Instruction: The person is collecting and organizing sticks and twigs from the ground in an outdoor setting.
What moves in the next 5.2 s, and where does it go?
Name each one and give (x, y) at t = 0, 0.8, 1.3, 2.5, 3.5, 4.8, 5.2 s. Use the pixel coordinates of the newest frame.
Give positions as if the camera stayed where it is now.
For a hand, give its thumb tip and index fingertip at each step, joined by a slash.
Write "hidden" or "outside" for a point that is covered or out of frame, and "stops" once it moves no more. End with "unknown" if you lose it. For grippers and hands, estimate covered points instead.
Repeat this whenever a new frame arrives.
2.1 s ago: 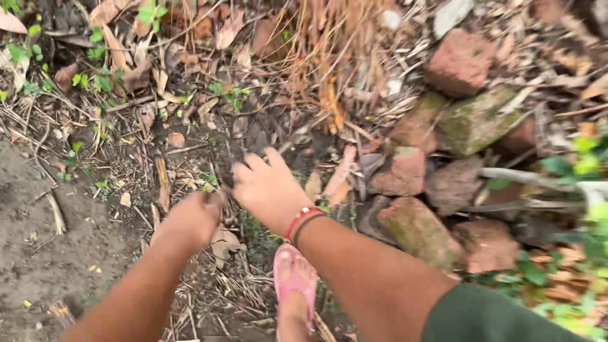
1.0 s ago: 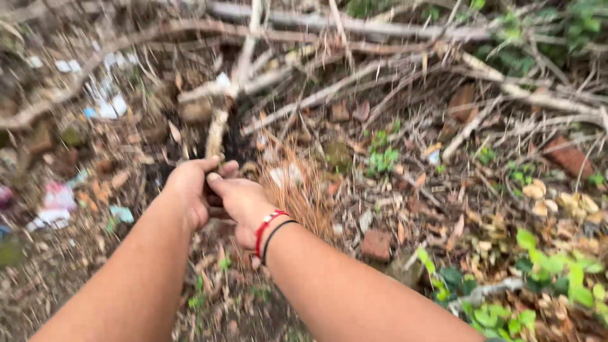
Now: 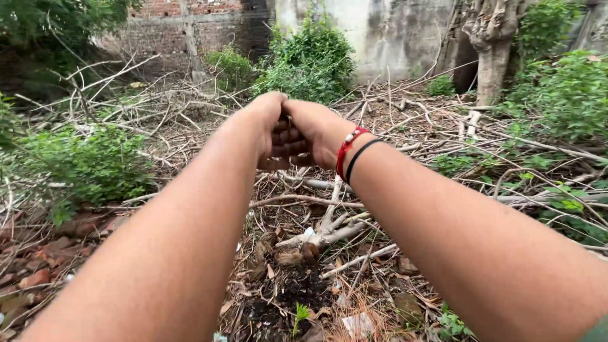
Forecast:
left hand: (285, 99)/(294, 121) (317, 181)/(321, 199) (380, 191)/(364, 187) (283, 180)/(282, 168) unknown
right hand: (278, 104)/(280, 125) (312, 186)/(316, 203) (449, 159)/(435, 173) (290, 196)/(285, 198) unknown

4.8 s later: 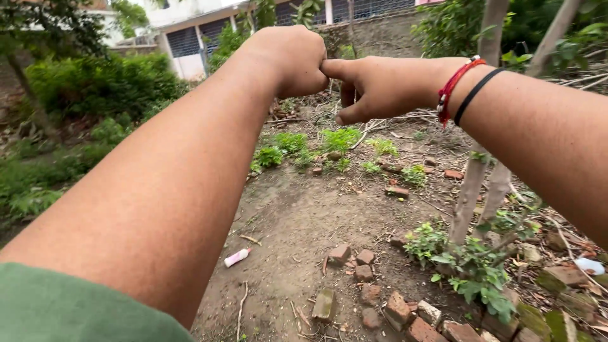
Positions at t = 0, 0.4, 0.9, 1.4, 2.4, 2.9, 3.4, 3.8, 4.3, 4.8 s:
left hand: (316, 79)/(306, 76) (238, 131)/(232, 130) (209, 179)/(206, 183) (193, 180)/(190, 184) (205, 187)/(207, 189) (204, 218)/(208, 218) (210, 234)/(215, 236) (221, 232)/(226, 233) (232, 267)/(236, 270) (246, 308)/(252, 309)
right hand: (339, 119)/(330, 82) (256, 153)/(249, 130) (221, 189)/(214, 176) (203, 186)/(191, 177) (200, 197)/(207, 184) (195, 229)/(209, 215) (198, 247)/(215, 233) (207, 239)/(224, 230) (218, 272)/(235, 267) (237, 331)/(242, 332)

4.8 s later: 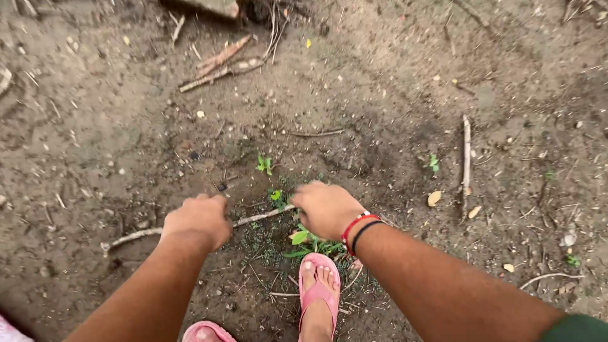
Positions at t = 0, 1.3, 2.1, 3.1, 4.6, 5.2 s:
long crooked stick: (198, 228) (184, 225) (242, 103) outside hidden hidden
left hand: (224, 218)/(218, 205) (225, 233)/(225, 227) (307, 129)/(249, 134) outside unknown
right hand: (302, 218)/(295, 207) (277, 235)/(278, 222) (335, 143)/(359, 160) outside unknown

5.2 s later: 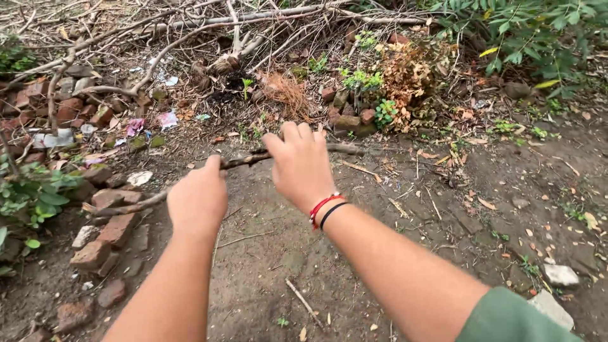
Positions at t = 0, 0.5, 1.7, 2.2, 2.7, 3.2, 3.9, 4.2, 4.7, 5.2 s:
long crooked stick: (228, 164) (215, 100) outside outside outside (258, 15) (262, 7) (262, 12) hidden hidden
left hand: (221, 174)/(216, 170) (233, 114)/(227, 93) outside outside outside (256, 15)/(257, 16) (265, 5)/(262, 11) (259, 5)/(263, 11) outside outside
right hand: (273, 164)/(266, 152) (249, 113)/(260, 90) outside outside outside (274, 7)/(272, 8) (282, 6)/(279, 8) (282, 14)/(279, 14) outside outside

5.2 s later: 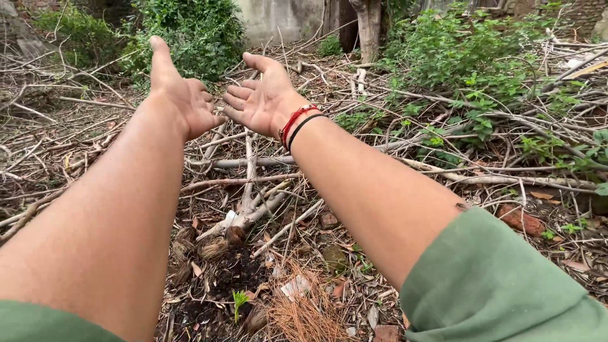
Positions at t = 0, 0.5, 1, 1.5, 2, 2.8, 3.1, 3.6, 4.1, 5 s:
left hand: (148, 36)/(200, 90) (119, 105)/(144, 150) (1, 336)/(32, 341) unknown
right hand: (247, 54)/(241, 83) (137, 141)/(138, 146) outside unknown

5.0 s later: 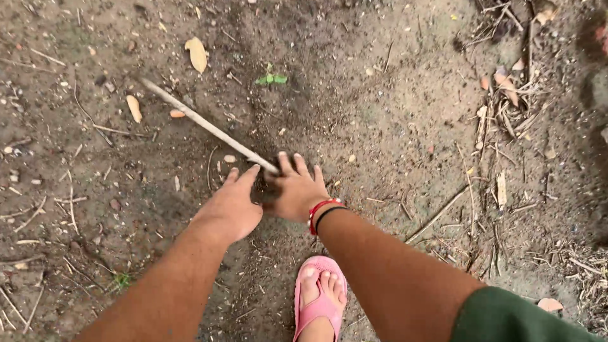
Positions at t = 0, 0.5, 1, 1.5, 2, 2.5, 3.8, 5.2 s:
short straight pale stick: (209, 126) (209, 126) (203, 103) hidden hidden hidden hidden hidden
left hand: (246, 208)/(247, 165) (240, 183)/(220, 175) (224, 144)/(237, 152) unknown
right hand: (259, 207)/(267, 179) (254, 226)/(269, 191) (261, 252)/(256, 198) unknown

